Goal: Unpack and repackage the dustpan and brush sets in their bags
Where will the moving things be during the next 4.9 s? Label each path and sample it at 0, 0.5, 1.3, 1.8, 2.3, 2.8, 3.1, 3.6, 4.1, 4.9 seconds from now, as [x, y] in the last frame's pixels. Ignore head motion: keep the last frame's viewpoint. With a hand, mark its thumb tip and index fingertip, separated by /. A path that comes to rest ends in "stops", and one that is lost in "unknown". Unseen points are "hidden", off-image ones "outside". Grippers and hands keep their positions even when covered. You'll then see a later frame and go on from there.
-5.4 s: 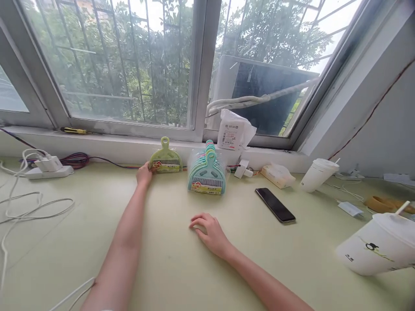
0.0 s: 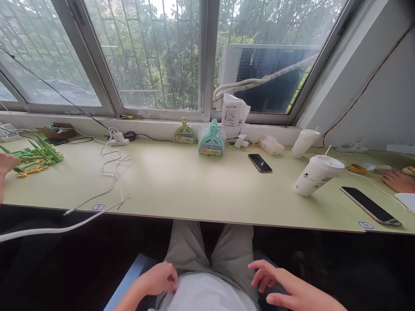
teal dustpan: [211, 143] [211, 143] [211, 143] [210, 148] [202, 164] [202, 157] [208, 163] [206, 167] [209, 164] [206, 169]
teal brush with blue bristles: [211, 143] [211, 143] [211, 143] [210, 147] [202, 161] [201, 155] [206, 161] [206, 166] [208, 162] [205, 167]
yellow label card: [211, 152] [211, 152] [211, 152] [209, 156] [203, 171] [206, 163] [211, 169] [211, 169] [212, 168] [278, 167]
clear plastic bag: [211, 142] [211, 142] [211, 142] [211, 146] [202, 162] [202, 156] [205, 161] [179, 152] [164, 158] [164, 158]
left hand: [180, 291]/[178, 297] [204, 163]/[203, 166] [202, 163]/[203, 164] [190, 160]/[187, 155] [195, 158]/[194, 162] [190, 157]/[192, 156] [195, 159]/[196, 163] [170, 156]/[174, 156] [202, 160]/[201, 160] [198, 160]/[201, 164]
right hand: [266, 294]/[249, 272] [236, 180]/[234, 172] [218, 159]/[224, 153] [217, 161]/[220, 154] [214, 168]/[211, 160] [211, 165]/[208, 167] [215, 165]/[217, 164] [216, 164]/[217, 163] [217, 164]/[219, 164] [283, 171]/[274, 161]

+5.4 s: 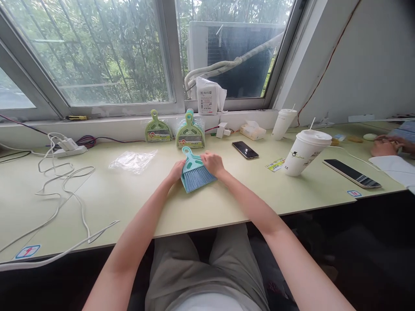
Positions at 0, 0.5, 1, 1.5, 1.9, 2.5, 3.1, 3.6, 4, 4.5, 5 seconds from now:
teal dustpan: [196, 172] [192, 162] [177, 167] [183, 173] [184, 173] [190, 166] [204, 171] [208, 171] [209, 170] [210, 176] [202, 170]
teal brush with blue bristles: [195, 169] [193, 160] [209, 159] [216, 172] [218, 172] [214, 163] [203, 168] [204, 167] [205, 167] [207, 175] [201, 169]
left hand: [187, 158]/[191, 165] [185, 154]/[185, 150] [164, 155]/[169, 159] [161, 155]/[164, 167] [177, 162]/[174, 161] [175, 166]/[175, 171] [187, 171]/[187, 159] [191, 173]/[196, 164] [190, 171]/[196, 170] [188, 170]/[194, 169] [202, 165]/[200, 162]
right hand: [200, 155]/[203, 162] [194, 154]/[195, 153] [211, 143]/[209, 151] [212, 147]/[211, 159] [212, 167]/[215, 161] [211, 160]/[210, 156] [205, 167]/[203, 156] [203, 168]/[204, 160] [202, 170]/[204, 164] [202, 171]/[201, 164] [198, 164]/[200, 160]

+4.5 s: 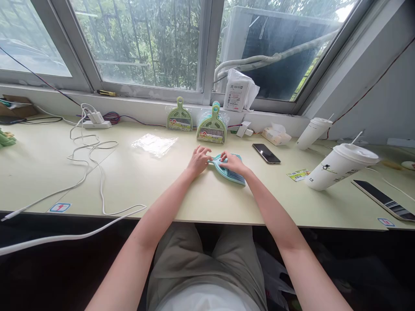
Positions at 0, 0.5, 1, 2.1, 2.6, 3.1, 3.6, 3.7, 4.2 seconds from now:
teal dustpan: [228, 170] [223, 162] [205, 142] [203, 147] [205, 148] [206, 148] [215, 150] [214, 151] [212, 148]
teal brush with blue bristles: [227, 168] [224, 161] [207, 141] [204, 146] [205, 146] [206, 147] [214, 149] [214, 149] [212, 145]
yellow label card: [299, 175] [299, 175] [299, 175] [217, 174] [225, 176] [217, 159] stops
left hand: [207, 159]/[214, 160] [225, 157]/[222, 154] [206, 149]/[201, 142] [199, 146]/[198, 143] unknown
right hand: [221, 163]/[222, 157] [221, 155]/[222, 152] [272, 175]/[279, 168] [227, 178]/[227, 171] [237, 182]/[235, 169] [224, 159]/[223, 154] [223, 155]/[224, 153] [223, 156]/[223, 153] [224, 154]/[228, 145]

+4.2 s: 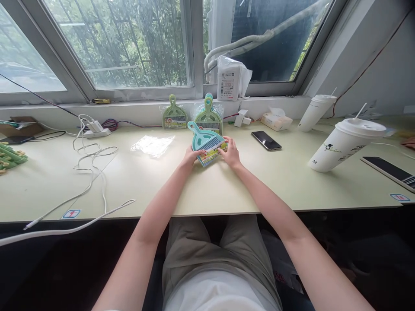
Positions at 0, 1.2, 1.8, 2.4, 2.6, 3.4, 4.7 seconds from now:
teal dustpan: [207, 144] [211, 141] [217, 139] [221, 143] [220, 143] [215, 142] [214, 144]
teal brush with blue bristles: [206, 142] [209, 138] [213, 138] [218, 142] [217, 142] [213, 140] [212, 141]
yellow label card: [213, 153] [217, 147] [219, 142] [220, 145] [222, 144] [220, 144] [217, 148]
left hand: [205, 152]/[203, 143] [209, 149]/[207, 139] [214, 153]/[214, 144] [218, 157]/[217, 151] [219, 156]/[217, 149] [213, 150]/[211, 146] [207, 152]/[209, 147]
right hand: [220, 149]/[223, 139] [218, 144]/[218, 145] [220, 140]/[229, 133] [219, 141]/[236, 134] [223, 140]/[237, 133] [223, 143]/[223, 142] [219, 148]/[219, 146]

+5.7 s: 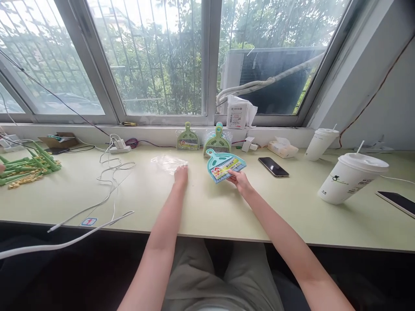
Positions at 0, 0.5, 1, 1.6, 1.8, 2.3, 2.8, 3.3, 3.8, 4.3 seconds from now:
teal dustpan: [224, 166] [224, 169] [219, 173] [219, 173] [221, 174] [220, 167] [221, 163] [222, 161] [224, 157] [228, 156]
teal brush with blue bristles: [223, 163] [222, 166] [217, 171] [217, 172] [220, 172] [218, 165] [219, 161] [220, 158] [223, 155] [227, 154]
clear plastic bag: [170, 164] [185, 167] [184, 166] [190, 164] [190, 164] [201, 150] [202, 143] [202, 142] [217, 147] [220, 149]
left hand: [185, 172]/[189, 165] [195, 171]/[197, 166] [190, 173]/[196, 168] [192, 173]/[196, 175] [190, 171]/[195, 170] [199, 165]/[206, 159] [193, 154]/[180, 148] [194, 156]/[195, 150] [213, 161]/[217, 162] [221, 167]/[223, 162]

